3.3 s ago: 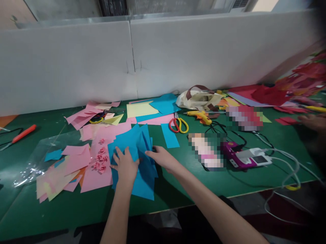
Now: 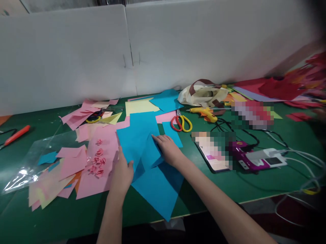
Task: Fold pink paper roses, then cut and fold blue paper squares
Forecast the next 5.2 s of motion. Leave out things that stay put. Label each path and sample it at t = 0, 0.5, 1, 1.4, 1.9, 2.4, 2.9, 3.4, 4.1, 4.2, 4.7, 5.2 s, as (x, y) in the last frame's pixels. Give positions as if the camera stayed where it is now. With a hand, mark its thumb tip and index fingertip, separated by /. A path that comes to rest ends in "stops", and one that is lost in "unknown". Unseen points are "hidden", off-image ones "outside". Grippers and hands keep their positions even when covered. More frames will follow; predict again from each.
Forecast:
stack of blue paper sheets: (148, 157) (142, 157) (147, 154) (146, 149) (145, 153) (146, 155) (148, 156) (149, 115) (150, 138) (150, 141) (162, 130) (151, 146)
left hand: (133, 158)/(124, 145) (116, 147)/(109, 138) (133, 157)/(127, 147) (136, 155)/(126, 147) (142, 164)/(134, 148) (142, 167)/(139, 151) (138, 160)/(137, 148) (134, 148)/(131, 143) (134, 146)/(128, 145) (134, 146)/(129, 145) (137, 146)/(125, 138) (132, 156)/(137, 150)
right hand: (163, 152)/(151, 137) (158, 162)/(149, 153) (153, 164)/(148, 143) (162, 138)/(166, 128) (160, 141)/(164, 136) unknown

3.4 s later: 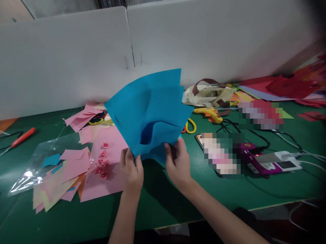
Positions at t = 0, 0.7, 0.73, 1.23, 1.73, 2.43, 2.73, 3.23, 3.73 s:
stack of blue paper sheets: (152, 117) (153, 140) (153, 144) (166, 132) (154, 148) (153, 137) (158, 139) (154, 140) (160, 155)
left hand: (137, 150)/(134, 145) (137, 149)/(131, 148) (137, 149)/(132, 148) (140, 149)/(128, 141) (135, 159)/(140, 153) (142, 149)/(138, 149) (143, 148)/(137, 145) (142, 149)/(136, 147) (143, 151)/(141, 149)
right hand: (166, 145)/(164, 138) (168, 142)/(174, 129) (168, 142)/(174, 129) (181, 133)/(181, 130) (163, 145)/(179, 125) (169, 140)/(168, 138) (169, 139)/(173, 133) (165, 143)/(169, 137) (166, 142)/(167, 140)

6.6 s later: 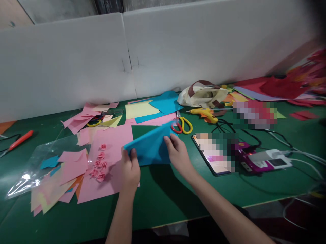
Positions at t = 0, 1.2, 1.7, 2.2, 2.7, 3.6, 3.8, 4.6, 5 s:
stack of blue paper sheets: (152, 145) (148, 140) (154, 133) (150, 133) (146, 140) (160, 135) (160, 139) (156, 150) (153, 150)
left hand: (135, 151)/(134, 150) (136, 146)/(133, 144) (137, 147)/(137, 148) (147, 150)/(145, 144) (151, 153)/(155, 158) (144, 155)/(148, 162) (144, 156)/(145, 158) (146, 158)/(148, 151) (141, 151)/(139, 149)
right hand: (165, 138)/(168, 145) (162, 140)/(159, 139) (166, 136)/(163, 136) (164, 138)/(161, 137) (162, 140)/(164, 145) (169, 136)/(180, 118) (167, 137)/(178, 119) (167, 140)/(167, 143) (166, 141)/(160, 141)

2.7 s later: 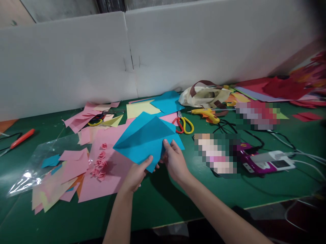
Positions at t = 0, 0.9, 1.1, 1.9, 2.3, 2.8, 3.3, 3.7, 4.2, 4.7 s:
stack of blue paper sheets: (148, 140) (161, 135) (162, 138) (158, 150) (155, 150) (152, 152) (152, 151) (153, 151) (157, 151) (160, 151)
left hand: (152, 153)/(156, 158) (145, 154)/(149, 162) (145, 156)/(146, 158) (147, 157)/(149, 151) (142, 151)/(140, 148) (142, 151)/(136, 146) (140, 153)/(137, 144) (141, 152)/(139, 147) (143, 150)/(140, 147) unknown
right hand: (164, 139)/(165, 145) (170, 135)/(182, 118) (169, 137)/(180, 118) (168, 140)/(168, 143) (168, 141)/(162, 141) (166, 145)/(149, 144) (164, 146)/(149, 144) (165, 145)/(149, 142) (169, 139)/(163, 143) (175, 137)/(168, 141)

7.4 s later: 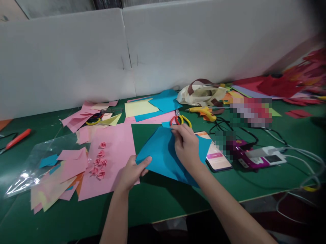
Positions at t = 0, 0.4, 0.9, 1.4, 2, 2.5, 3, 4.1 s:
stack of blue paper sheets: (167, 155) (161, 153) (163, 154) (166, 156) (170, 159) (163, 156) (157, 153) (130, 141)
left hand: (150, 157)/(146, 164) (157, 159)/(151, 158) (161, 160)/(152, 177) (151, 159)/(150, 154) (159, 169)/(157, 183) (149, 161)/(144, 175) (162, 168)/(154, 180) (140, 151)/(140, 172)
right hand: (175, 130)/(168, 132) (172, 128)/(167, 130) (170, 129)/(165, 131) (171, 130)/(166, 131) (166, 138)/(159, 142) (170, 132)/(168, 135) (170, 130)/(166, 134) (175, 124)/(183, 122)

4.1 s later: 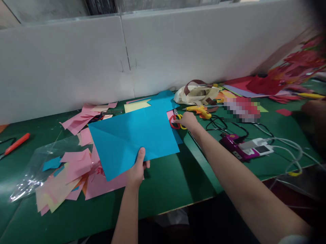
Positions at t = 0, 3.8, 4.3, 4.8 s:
stack of blue paper sheets: (135, 139) (128, 145) stops
scissors with red and yellow handles: (177, 121) hidden (176, 175) (177, 175)
left hand: (145, 147)/(146, 166) (158, 149)/(160, 172) stops

